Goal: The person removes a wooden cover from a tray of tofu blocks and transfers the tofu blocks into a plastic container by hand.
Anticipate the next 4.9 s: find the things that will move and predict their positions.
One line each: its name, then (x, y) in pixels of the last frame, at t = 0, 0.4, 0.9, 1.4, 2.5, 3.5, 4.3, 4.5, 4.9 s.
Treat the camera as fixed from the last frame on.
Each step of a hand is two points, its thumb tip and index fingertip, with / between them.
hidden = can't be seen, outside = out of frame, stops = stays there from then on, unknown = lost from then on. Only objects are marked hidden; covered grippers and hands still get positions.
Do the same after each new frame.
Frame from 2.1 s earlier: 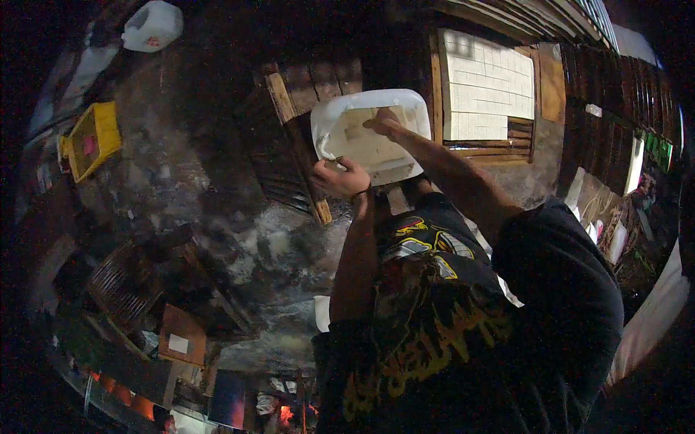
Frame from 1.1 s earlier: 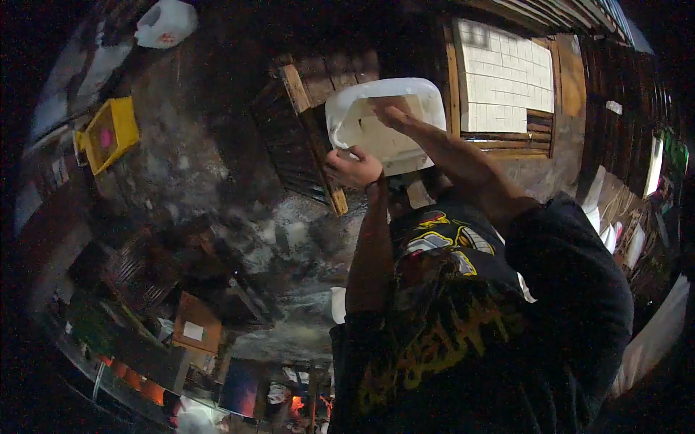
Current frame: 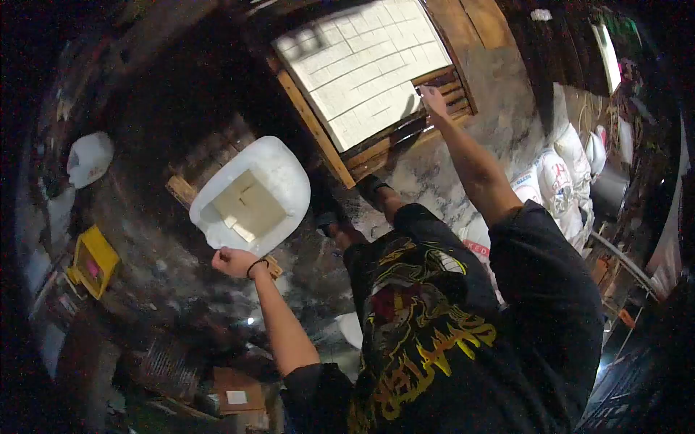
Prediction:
stack of white tofu blocks: (403, 104) (402, 104) (401, 102) (290, 176) (263, 170) hidden hidden hidden hidden
stack of white tofu blocks: (396, 92) (396, 92) (396, 92) (396, 92) (396, 92) (378, 120) (380, 115) (396, 116) (231, 224)
right hand: (419, 87)/(421, 90) (411, 86)/(414, 88) (398, 103)/(393, 101) (293, 193)/(281, 177) (244, 174)/(247, 161) (380, 100)/(393, 96) (374, 115)/(370, 111) (386, 117)/(385, 118) (243, 228)/(237, 208)

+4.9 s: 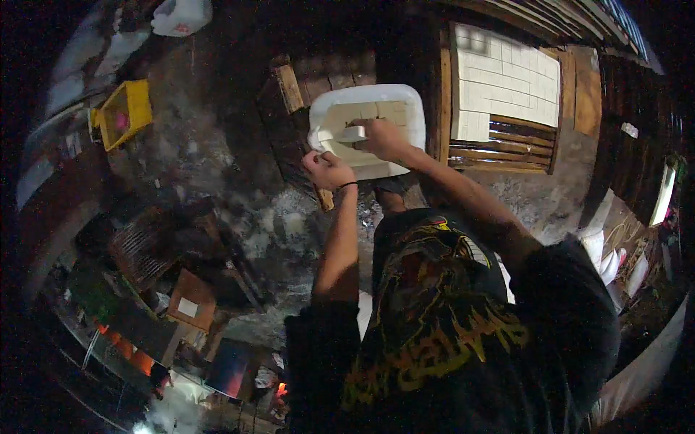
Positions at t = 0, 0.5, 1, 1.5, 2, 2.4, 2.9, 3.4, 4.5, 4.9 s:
stack of white tofu blocks: (352, 133) (349, 146) (360, 147) hidden hidden hidden hidden hidden hidden hidden
stack of white tofu blocks: (475, 126) (475, 126) (475, 126) (475, 126) (475, 126) (477, 128) (479, 129) (473, 128) (488, 155) (402, 148)
right hand: (358, 145)/(361, 124) (335, 163)/(332, 152) (351, 152)/(349, 140) (412, 117)/(407, 113) (477, 118)/(485, 119) (483, 119)/(485, 123) (484, 126)/(484, 127) (470, 126)/(466, 122) (486, 153)/(483, 148) (406, 148)/(398, 142)

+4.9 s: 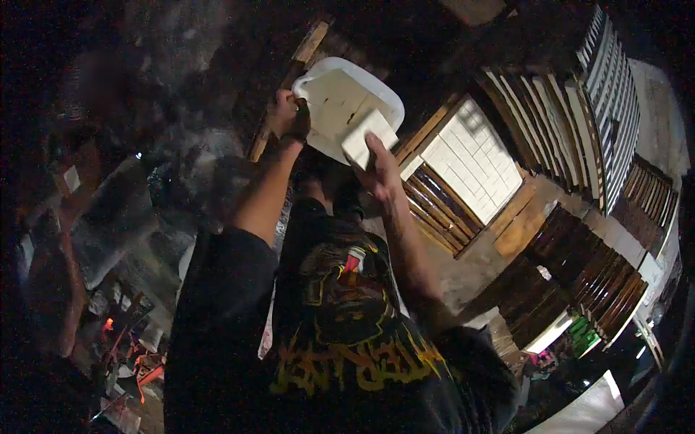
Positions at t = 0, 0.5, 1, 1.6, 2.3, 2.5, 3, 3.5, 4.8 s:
stack of white tofu blocks: (368, 138) (362, 120) (360, 121) (351, 112) hidden hidden hidden hidden hidden
small white tofu piece: (410, 168) (410, 168) (410, 168) (410, 168) (417, 162) (418, 165) (336, 113) (334, 109) hidden
left hand: (300, 100)/(292, 95) (309, 102)/(297, 94) (309, 106)/(298, 96) (312, 107)/(299, 96) (300, 103)/(295, 95) (299, 102)/(293, 96) (303, 103)/(294, 97) (305, 102)/(294, 91) (285, 92)/(280, 91)
right hand: (370, 140)/(365, 135) (378, 109)/(364, 105) (382, 104)/(380, 102) (365, 91)/(360, 88) (411, 155)/(422, 166) (418, 164)/(424, 171) (336, 119)/(350, 115) (321, 108)/(336, 90) (491, 208)/(489, 210)

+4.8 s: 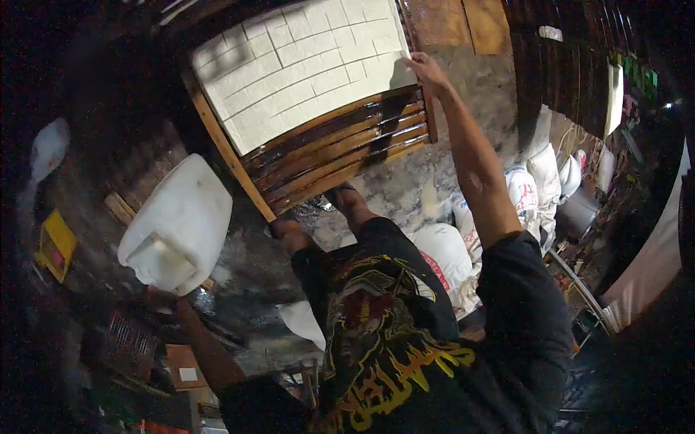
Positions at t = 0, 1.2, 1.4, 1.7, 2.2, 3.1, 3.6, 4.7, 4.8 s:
stack of white tofu blocks: (400, 72) (150, 256) (175, 237) (193, 245) (202, 227) hidden hidden hidden hidden
stack of white tofu blocks: hidden (357, 84) (357, 84) (357, 84) (357, 84) (357, 84) (352, 84) (231, 217) (176, 275)
right hand: (403, 59)/(408, 60) (149, 283)/(143, 265) (166, 258)/(163, 243) (188, 263)/(179, 251) (183, 244)/(191, 226) (168, 271)/(167, 260) (351, 67)/(364, 67) (224, 242)/(227, 224) (177, 296)/(170, 278)

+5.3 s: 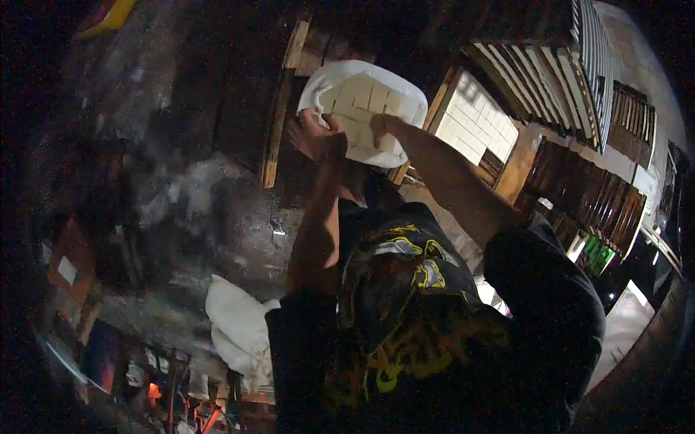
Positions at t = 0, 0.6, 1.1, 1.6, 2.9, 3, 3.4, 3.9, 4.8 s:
stack of white tofu blocks: (471, 153) (471, 153) (471, 153) (471, 153) (485, 161) (482, 156) (343, 109) (315, 120) hidden
left hand: (330, 117)/(316, 110) (328, 117)/(317, 110) (323, 115)/(314, 111) (312, 114)/(304, 113) (304, 115)/(299, 114) (313, 117)/(307, 116) (319, 120)/(310, 114) (321, 123)/(311, 117) (332, 121)/(317, 114)
right hand: (370, 143)/(370, 133) (363, 139)/(367, 131) (367, 134)/(368, 131) (481, 163)/(479, 164) (486, 162)/(480, 158) (484, 159)/(477, 153) (340, 108)/(341, 100) (301, 129)/(301, 113) (375, 110)/(390, 102)

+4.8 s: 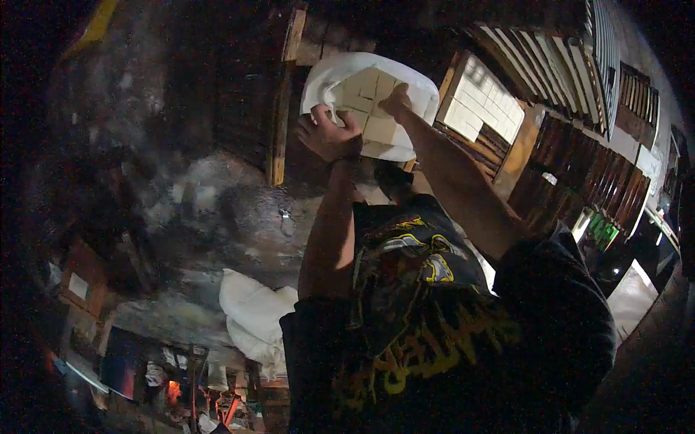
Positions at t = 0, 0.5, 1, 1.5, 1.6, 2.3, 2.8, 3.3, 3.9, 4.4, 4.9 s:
stack of white tofu blocks: hidden hidden hidden hidden (484, 132) (471, 129) (480, 135) (369, 102) (357, 128) (324, 117) (321, 115)
left hand: (343, 114)/(327, 108) (342, 112)/(324, 111) (339, 112)/(325, 109) (324, 112)/(318, 109) (319, 110)/(313, 107) (325, 110)/(317, 111) (325, 114)/(322, 109) stops
right hand: (383, 97)/(397, 87) (384, 99)/(391, 92) (383, 102)/(384, 99) (483, 128)/(467, 123) (502, 130)/(490, 126) (481, 126)/(479, 126) (483, 134)/(475, 130) (365, 107)/(373, 100) (351, 120)/(357, 123) (317, 124)/(321, 122) (323, 120)/(327, 118)

